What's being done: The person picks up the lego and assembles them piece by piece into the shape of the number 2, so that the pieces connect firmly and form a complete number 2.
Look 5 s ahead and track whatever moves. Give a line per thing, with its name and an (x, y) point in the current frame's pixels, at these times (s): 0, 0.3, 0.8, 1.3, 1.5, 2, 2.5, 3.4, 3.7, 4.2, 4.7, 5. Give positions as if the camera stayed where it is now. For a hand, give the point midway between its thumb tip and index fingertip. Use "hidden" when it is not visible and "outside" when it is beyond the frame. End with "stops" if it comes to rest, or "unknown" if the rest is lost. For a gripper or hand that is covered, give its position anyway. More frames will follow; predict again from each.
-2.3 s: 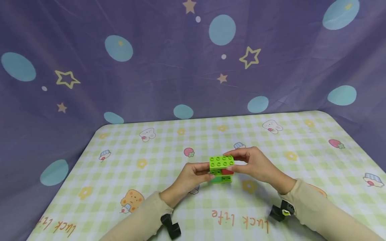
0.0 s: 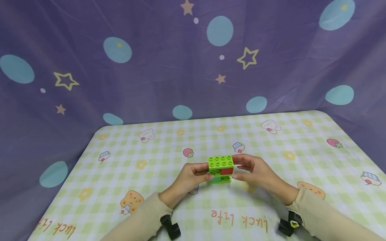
green and red lego number 2: (221, 169) (221, 170) (221, 170) (221, 170) (221, 170) (221, 169) (221, 168) (220, 164) (218, 161) stops
left hand: (210, 171) (210, 171) (210, 170) (209, 170) (207, 170) (206, 172) (206, 171) (205, 165) (204, 162) stops
right hand: (226, 166) (225, 169) (223, 168) (224, 168) (224, 168) (225, 167) (225, 166) (224, 158) (223, 156) stops

